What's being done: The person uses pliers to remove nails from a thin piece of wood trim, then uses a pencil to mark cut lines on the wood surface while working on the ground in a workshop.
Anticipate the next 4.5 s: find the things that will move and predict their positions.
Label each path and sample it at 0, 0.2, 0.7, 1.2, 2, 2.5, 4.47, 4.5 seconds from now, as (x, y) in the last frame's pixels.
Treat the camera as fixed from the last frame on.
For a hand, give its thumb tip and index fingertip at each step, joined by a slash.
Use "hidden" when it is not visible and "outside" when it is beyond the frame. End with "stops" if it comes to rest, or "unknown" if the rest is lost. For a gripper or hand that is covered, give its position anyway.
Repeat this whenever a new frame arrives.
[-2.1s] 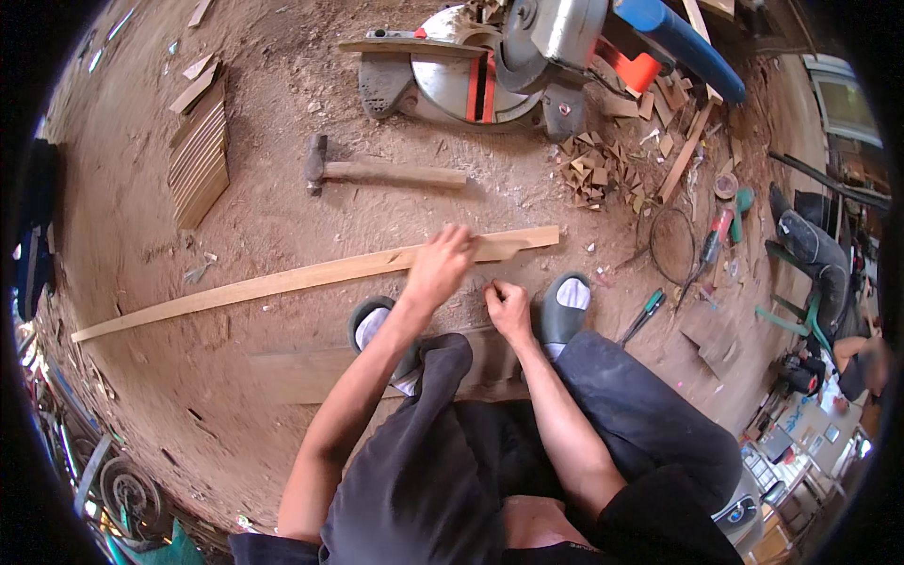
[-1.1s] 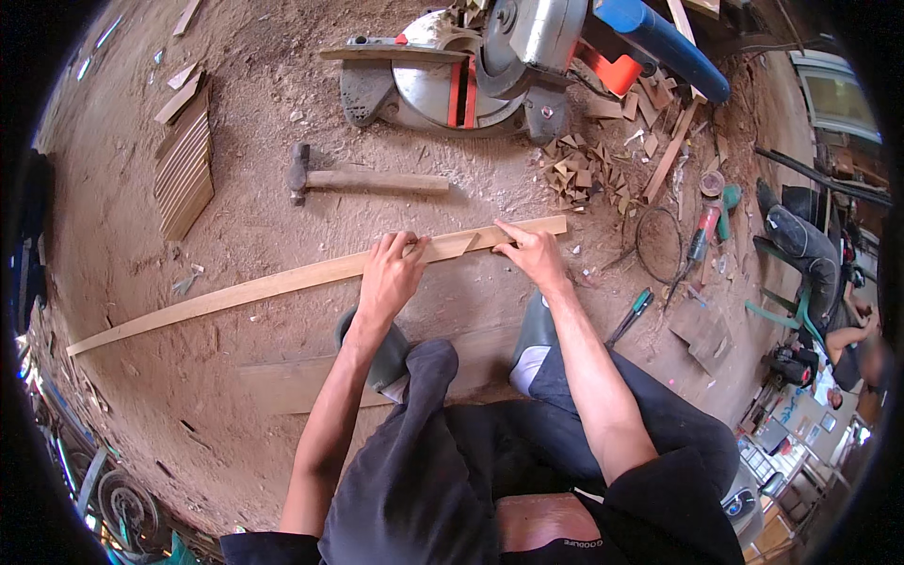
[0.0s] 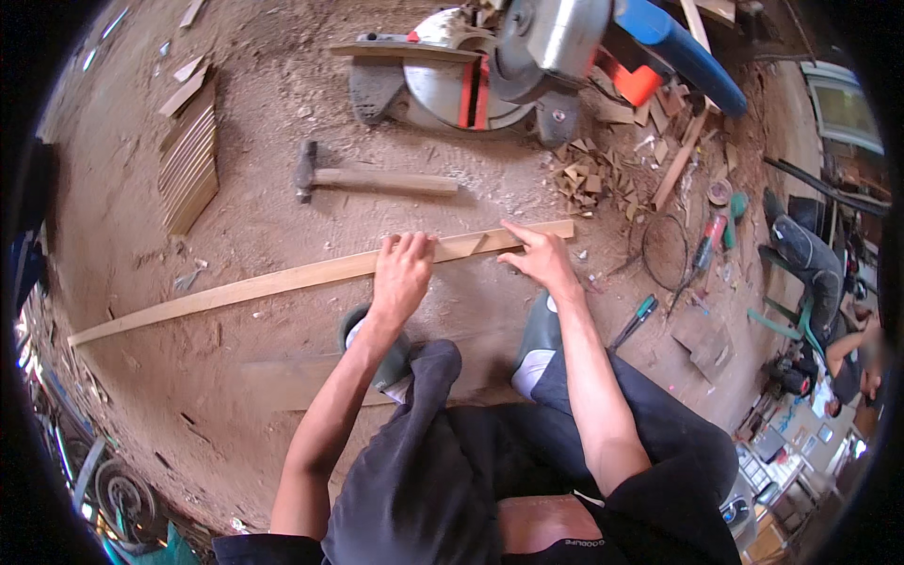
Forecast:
long thin wood strip: (285, 280) (265, 283) stops
short angle-cut wood template piece: (445, 249) (452, 249) (459, 246) (462, 246) (461, 247) (462, 247) (344, 267) (345, 267)
left hand: (428, 263)/(435, 240) (432, 268)/(433, 241) (438, 264)/(436, 252) (439, 270)/(436, 258) (438, 266)/(437, 254) (437, 271)/(436, 261) (329, 284)/(332, 257) (329, 284)/(332, 257)
right hand: (505, 252)/(510, 221) (493, 265)/(495, 272) (417, 301)/(417, 295) (384, 272)/(386, 277) (384, 268)/(390, 255) (379, 263)/(387, 283) (471, 261)/(472, 228) (471, 260)/(472, 228)

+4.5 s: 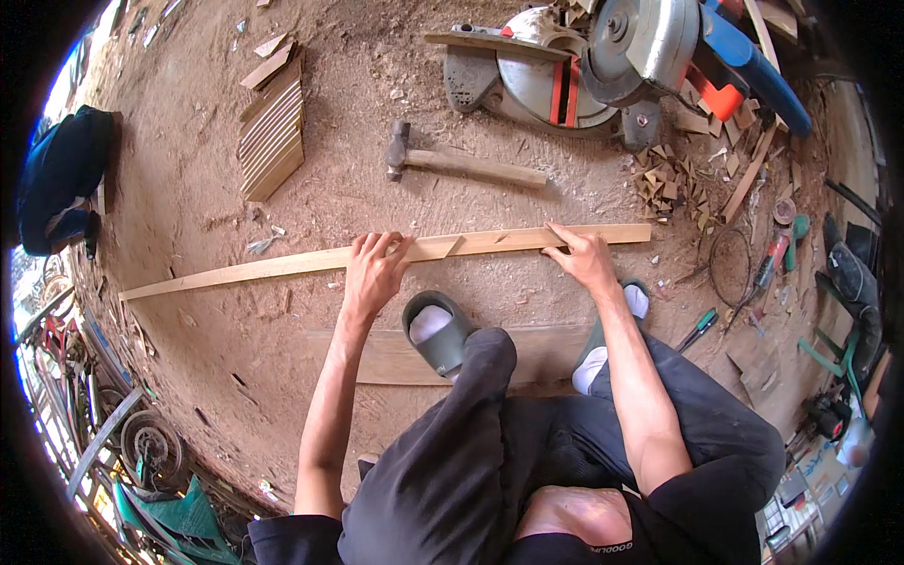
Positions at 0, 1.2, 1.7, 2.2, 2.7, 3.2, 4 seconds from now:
long thin wood strip: (336, 258) (368, 256) (368, 256) (368, 256) (368, 256) (368, 256) (399, 249)
short angle-cut wood template piece: (422, 249) (520, 242) (524, 240) (523, 243) (525, 242) (528, 239) (413, 249)
left hand: (405, 264)/(410, 238) (498, 253)/(501, 240) (500, 256)/(501, 248) (456, 259)/(477, 242) (450, 255)/(475, 237) (506, 253)/(505, 251) (398, 263)/(401, 239)
right hand: (546, 253)/(549, 222) (571, 281)/(578, 293) (451, 282)/(453, 267) (451, 255)/(452, 264) (447, 252)/(448, 269) (460, 286)/(458, 287) (567, 252)/(576, 238)

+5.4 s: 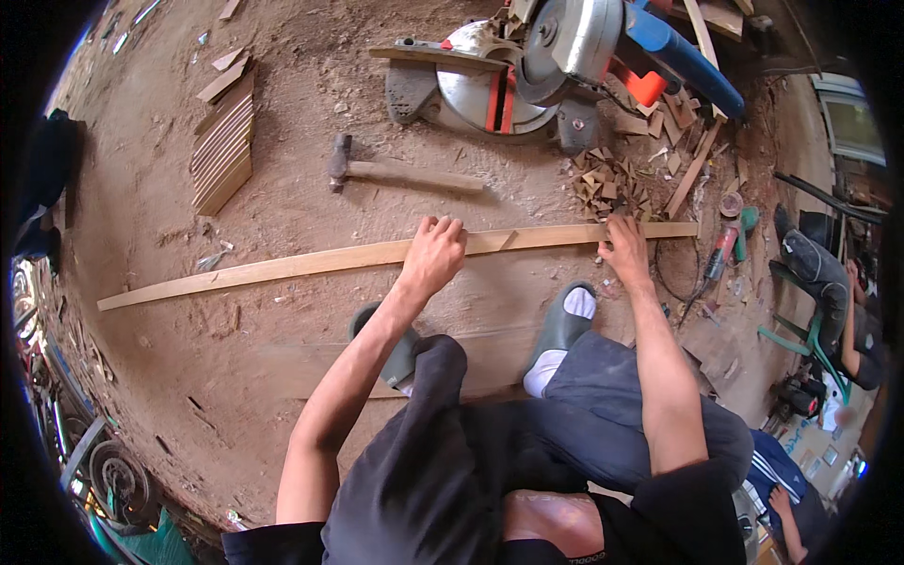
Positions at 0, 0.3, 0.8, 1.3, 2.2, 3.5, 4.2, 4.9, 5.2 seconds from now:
short angle-cut wood template piece: (477, 243) (477, 245) (483, 244) (485, 245) (494, 244) (490, 244) (375, 254) (374, 256) (453, 241)
small thin marking pencil or nail: hidden hidden (416, 258) (419, 254) (425, 252) hidden (411, 303) (412, 301) (413, 284)
left hand: (456, 251)/(457, 241) (458, 251)/(457, 245) (461, 257)/(460, 251) (461, 259)/(458, 255) (468, 257)/(468, 252) (469, 256)/(468, 253) (366, 268)/(370, 241) (359, 274)/(363, 246) (432, 252)/(435, 237)
right hand: (604, 243)/(609, 227) (554, 268)/(563, 261) (413, 294)/(413, 270) (410, 286)/(412, 264) (411, 262)/(411, 283) (409, 312)/(416, 295) (407, 310)/(420, 323) (409, 310)/(425, 323) (400, 312)/(409, 319)

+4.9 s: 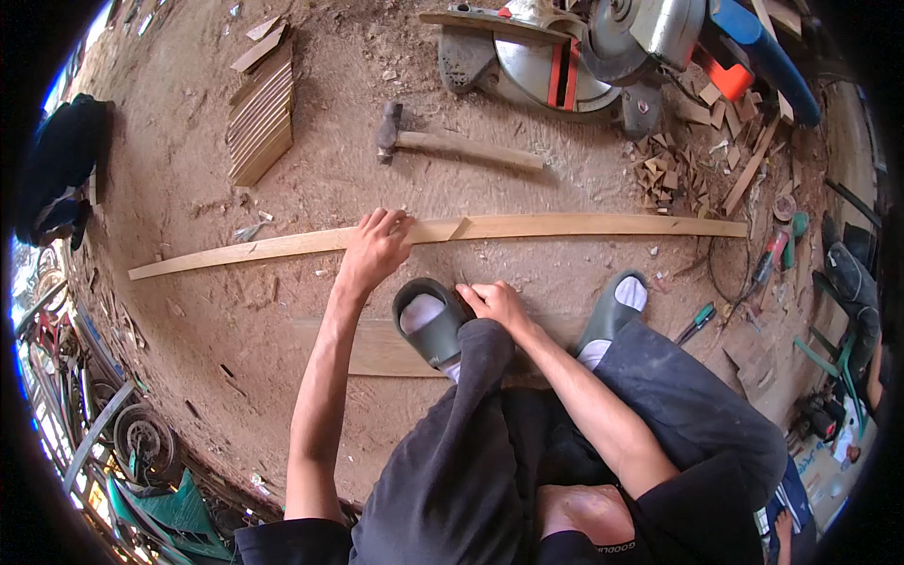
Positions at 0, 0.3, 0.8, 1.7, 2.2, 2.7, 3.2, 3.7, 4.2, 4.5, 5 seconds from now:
long thin wood strip: (424, 230) (438, 219) (456, 219) (456, 219) (456, 219) (456, 219) (456, 219) (456, 219) (465, 218) (470, 227) (487, 231)
short angle-cut wood template piece: (425, 230) (509, 219) (554, 216) (549, 218) (547, 218) (550, 217) (427, 222) (420, 221) (423, 221) (405, 233) (401, 236)
small thin marking pencil or nail: (462, 278) (464, 261) (468, 233) (468, 216) (463, 217) (466, 241) hidden hidden hidden hidden hidden
left hand: (408, 247)/(415, 219) (487, 230)/(491, 214) (518, 224)/(517, 216) (512, 227)/(512, 222) (503, 231)/(506, 226) (509, 225)/(508, 222) (405, 235)/(413, 212) (401, 234)/(406, 210) (400, 233)/(407, 212) (385, 249)/(391, 225) (379, 255)/(384, 230)
right hand: (458, 288)/(473, 302) (449, 290)/(458, 297) (461, 250)/(459, 245) (457, 220)/(457, 229) (455, 225)/(463, 235) (452, 262)/(452, 252) (447, 272)/(449, 288) (448, 271)/(451, 287) (438, 275)/(441, 288) (477, 265)/(480, 279) (589, 233)/(578, 241)

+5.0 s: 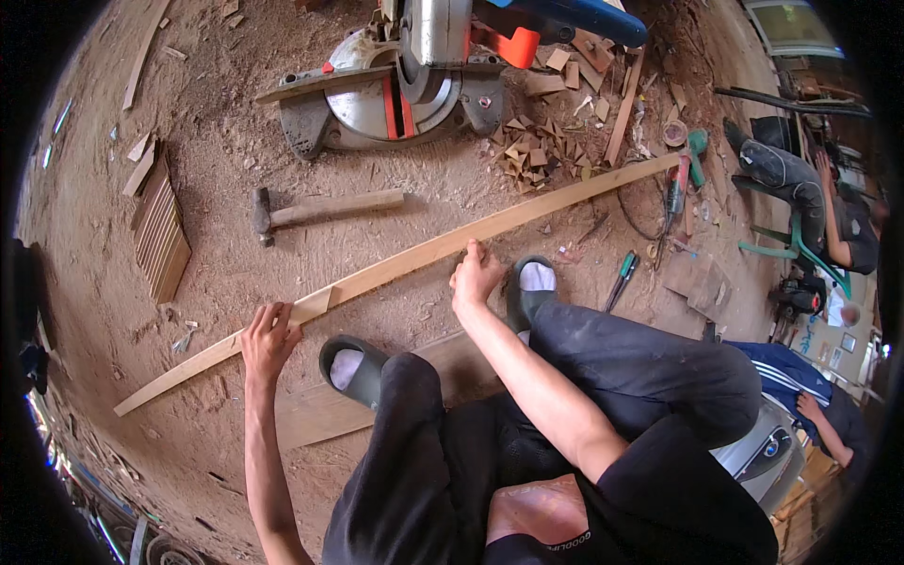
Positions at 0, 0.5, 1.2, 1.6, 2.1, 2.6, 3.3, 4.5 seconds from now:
long thin wood strip: (379, 274) (427, 217) (412, 232) stops
short angle-cut wood template piece: (307, 307) (381, 244) (435, 219) (436, 217) (445, 214) (431, 222) (339, 279) (341, 278)
small thin marking pencil or nail: hidden hidden (366, 280) (377, 253) hidden hidden hidden hidden
left hand: (294, 330)/(289, 306) (358, 266)/(356, 254) (419, 242)/(417, 238) (417, 243)/(417, 238) (404, 253)/(407, 237) (420, 241)/(419, 239) (331, 299)/(323, 282) (329, 298)/(324, 278)
right hand: (475, 238)/(469, 250) (537, 191)/(532, 202) (370, 288)/(377, 303) (378, 263)/(382, 275) (371, 259)/(378, 258) (390, 300)/(394, 297) (390, 311)/(399, 319) (396, 303)/(407, 312)

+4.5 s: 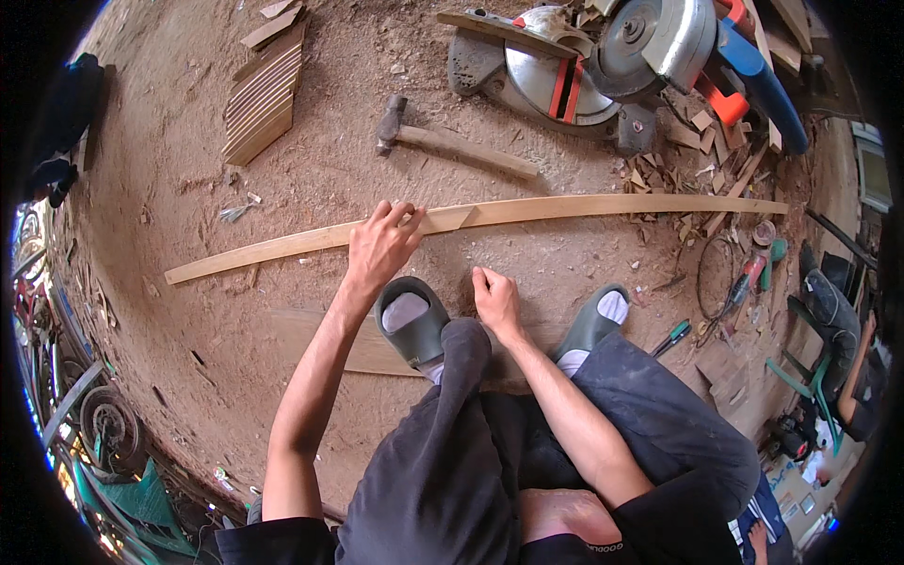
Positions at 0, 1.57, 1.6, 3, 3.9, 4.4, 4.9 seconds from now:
long thin wood strip: (525, 209) (525, 209) (525, 209) (525, 209) (525, 209) (590, 203) (594, 204)
short angle-cut wood template piece: (438, 219) (545, 202) (546, 202) (413, 213) (423, 213) (501, 210) (524, 211)
small thin marking pencil or nail: hidden (463, 204) (464, 204) hidden hidden hidden (445, 216)
left hand: (416, 233)/(421, 211) (495, 220)/(500, 214) (499, 221)/(504, 215) (400, 229)/(398, 203) (405, 228)/(409, 202) (471, 224)/(474, 208) (479, 232)/(484, 220)
right hand: (476, 268)/(480, 282) (458, 211)/(451, 216) (458, 211)/(451, 216) (440, 268)/(442, 281) (448, 266)/(450, 278) (423, 271)/(427, 271) (433, 227)/(435, 228)

